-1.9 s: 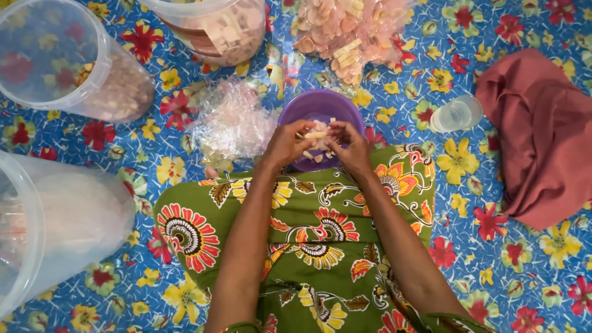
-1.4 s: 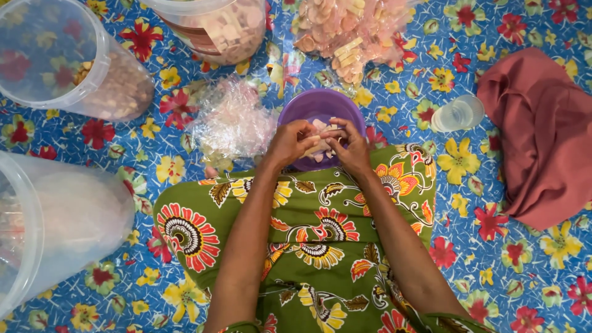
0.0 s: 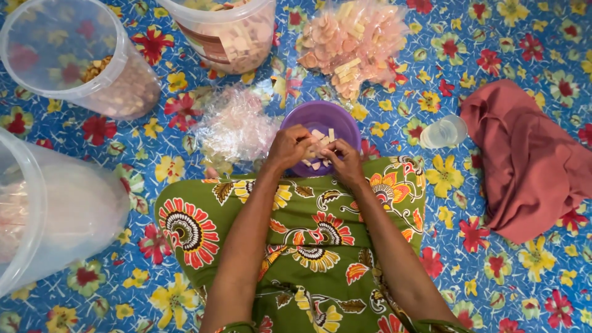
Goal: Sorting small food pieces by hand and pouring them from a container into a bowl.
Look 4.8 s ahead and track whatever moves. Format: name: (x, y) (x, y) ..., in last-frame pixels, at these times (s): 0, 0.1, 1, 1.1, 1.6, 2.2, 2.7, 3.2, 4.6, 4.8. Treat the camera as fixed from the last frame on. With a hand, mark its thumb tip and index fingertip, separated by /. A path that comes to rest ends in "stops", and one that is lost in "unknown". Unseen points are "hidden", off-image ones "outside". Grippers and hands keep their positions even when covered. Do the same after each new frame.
small clear bag of snack sticks: (319, 146) (319, 146) (384, 98) (366, 88) hidden hidden hidden hidden hidden hidden
small clear plastic bag: hidden hidden hidden hidden hidden hidden hidden (301, 138) (314, 136) (314, 137)
left hand: (313, 142)/(311, 142) (313, 140)/(311, 141) (297, 114)/(298, 105) (296, 114)/(299, 104) (239, 98)/(238, 89) (265, 143)/(254, 116) (238, 118)/(239, 119) (286, 137)/(285, 127) (295, 138)/(299, 105) (286, 132)/(287, 105)
right hand: (318, 152)/(320, 153) (318, 152)/(319, 153) (391, 99)/(393, 98) (379, 90)/(383, 88) (354, 94)/(357, 84) (336, 136)/(335, 129) (334, 143)/(333, 135) (332, 145)/(325, 140) (334, 148)/(335, 147) (338, 146)/(339, 145)

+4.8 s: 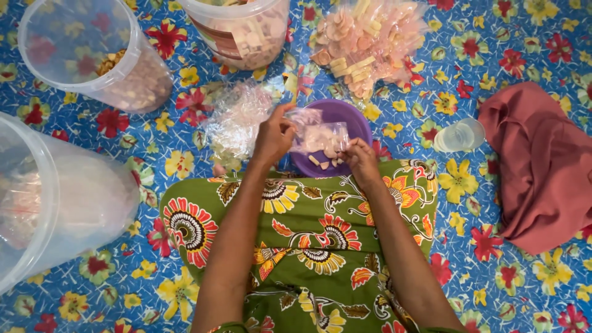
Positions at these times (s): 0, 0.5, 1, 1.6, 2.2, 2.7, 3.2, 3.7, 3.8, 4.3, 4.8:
small clear plastic bag: (324, 138) (331, 138) (320, 148) (317, 150) (326, 149) (326, 151) (328, 146) (329, 142) (329, 143) (320, 132) (321, 133)
small clear plastic bag: (304, 117) (266, 118) hidden hidden hidden hidden hidden hidden hidden hidden hidden
left hand: (295, 133)/(298, 106) (271, 114)/(268, 108) (311, 148)/(311, 123) (308, 148)/(312, 127) (326, 145)/(323, 139) (326, 145)/(323, 143) (329, 147)/(323, 147) (318, 145)/(321, 134) (325, 156)/(328, 137) (314, 138)/(315, 128) (314, 137)/(315, 126)
right hand: (348, 148)/(350, 147) (350, 146)/(353, 146) (335, 158)/(334, 158) (332, 151)/(330, 148) (330, 149)/(331, 147) (324, 151)/(327, 150) (332, 154)/(327, 152) (336, 156)/(331, 149) (337, 159)/(333, 151) (358, 140)/(358, 130) (340, 148)/(342, 132)

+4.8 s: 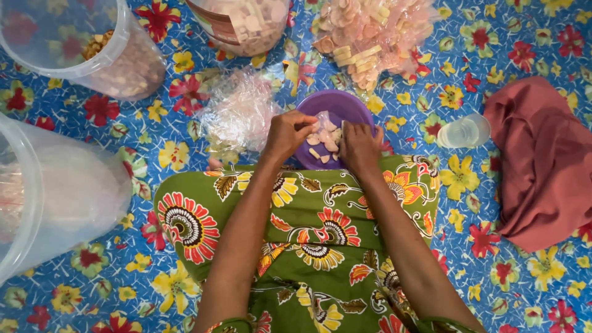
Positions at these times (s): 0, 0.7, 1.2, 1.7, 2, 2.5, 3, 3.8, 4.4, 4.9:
small clear plastic bag: (323, 126) (325, 131) (327, 135) (326, 133) (328, 136) (330, 137) (322, 127) (326, 134) (327, 134) (331, 133)
pale yellow snack sticks: (341, 137) (336, 134) (330, 135) (328, 137) (328, 136) (315, 134) (308, 127) (314, 132) (319, 136) (325, 135)
left hand: (316, 130)/(317, 119) (317, 135)/(321, 123) (319, 140)/(323, 127) (322, 138)/(323, 124) (326, 144)/(327, 128) (323, 142)/(328, 128) (319, 135)/(323, 119) (321, 141)/(326, 126) (323, 142)/(328, 126) (325, 136)/(332, 124)
right hand: (341, 141)/(344, 125) (342, 139)/(336, 127) (344, 138)/(351, 128) (340, 141)/(350, 129) (339, 141)/(347, 128) (338, 142)/(345, 121) (337, 158)/(338, 155) (339, 145)/(338, 139) stops

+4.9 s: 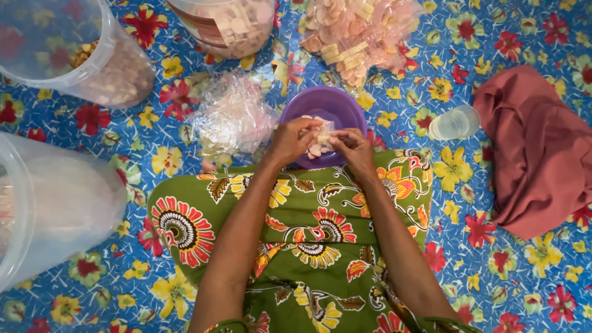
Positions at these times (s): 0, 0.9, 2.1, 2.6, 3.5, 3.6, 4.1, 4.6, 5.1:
small clear plastic bag: (322, 132) (323, 133) (302, 108) (304, 112) (317, 132) (319, 133) stops
pale yellow snack sticks: (316, 134) (315, 136) (290, 115) (292, 118) (303, 131) (305, 133) (304, 137) (312, 137) (314, 136)
left hand: (316, 136)/(323, 124) (320, 141)/(327, 129) (300, 118)/(301, 104) (303, 121)/(305, 109) (309, 137)/(316, 124) (309, 140)/(317, 126) (308, 144)/(315, 117) (312, 145)/(315, 133) (315, 147)/(319, 133)
right hand: (328, 143)/(330, 135) (332, 139)/(332, 135) (301, 136)/(304, 129) (309, 143)/(308, 134) (332, 135)/(330, 126) stops

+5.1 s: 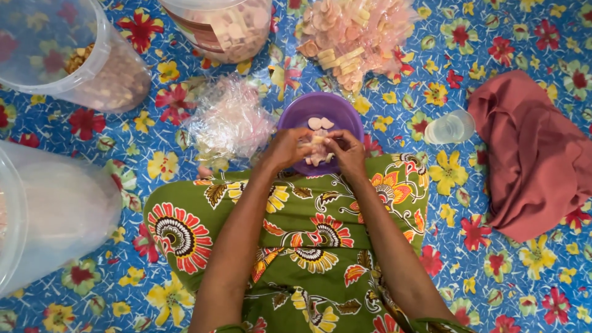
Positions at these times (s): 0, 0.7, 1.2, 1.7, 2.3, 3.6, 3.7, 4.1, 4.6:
small clear plastic bag: (317, 143) (318, 142) (308, 125) (307, 123) (308, 123) (312, 137) (312, 137) (312, 141) (314, 142)
pale yellow snack sticks: (311, 142) (308, 141) (296, 125) (296, 124) (296, 124) (305, 136) (305, 136) hidden hidden
left hand: (312, 153)/(316, 138) (313, 147)/(317, 132) (301, 133)/(302, 121) (299, 133)/(301, 120) (301, 131)/(301, 119) (307, 141)/(309, 131) (309, 144)/(310, 134) (310, 145)/(311, 136) (313, 145)/(315, 133)
right hand: (325, 140)/(327, 134) (331, 138)/(332, 134) (317, 150)/(314, 143) (302, 169)/(302, 168) (327, 137)/(331, 127) (317, 144)/(322, 135) (319, 141)/(322, 135) (315, 144)/(318, 138) (318, 142)/(318, 137)

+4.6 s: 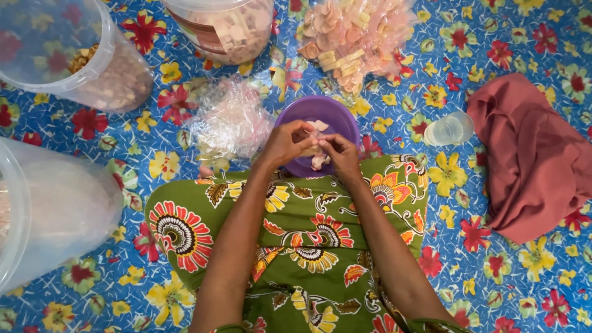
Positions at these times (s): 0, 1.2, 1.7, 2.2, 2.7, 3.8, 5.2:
small clear plastic bag: (314, 142) (313, 143) (335, 84) (351, 9) stops
small clear plastic bag: hidden hidden hidden hidden hidden (299, 144) (323, 133)
pale yellow snack sticks: hidden (310, 147) (328, 88) (351, 8) stops
left hand: (314, 144)/(315, 132) (307, 124)/(307, 138) (277, 101)/(279, 95) (254, 98)/(254, 87) (250, 128)/(244, 115) (283, 137)/(289, 131) (251, 124)/(237, 104)
right hand: (319, 141)/(319, 137) (319, 143)/(322, 147) (345, 82)/(352, 76) (352, 89)/(355, 80) (328, 144)/(327, 135) (332, 141)/(325, 136) (333, 140)/(332, 137)

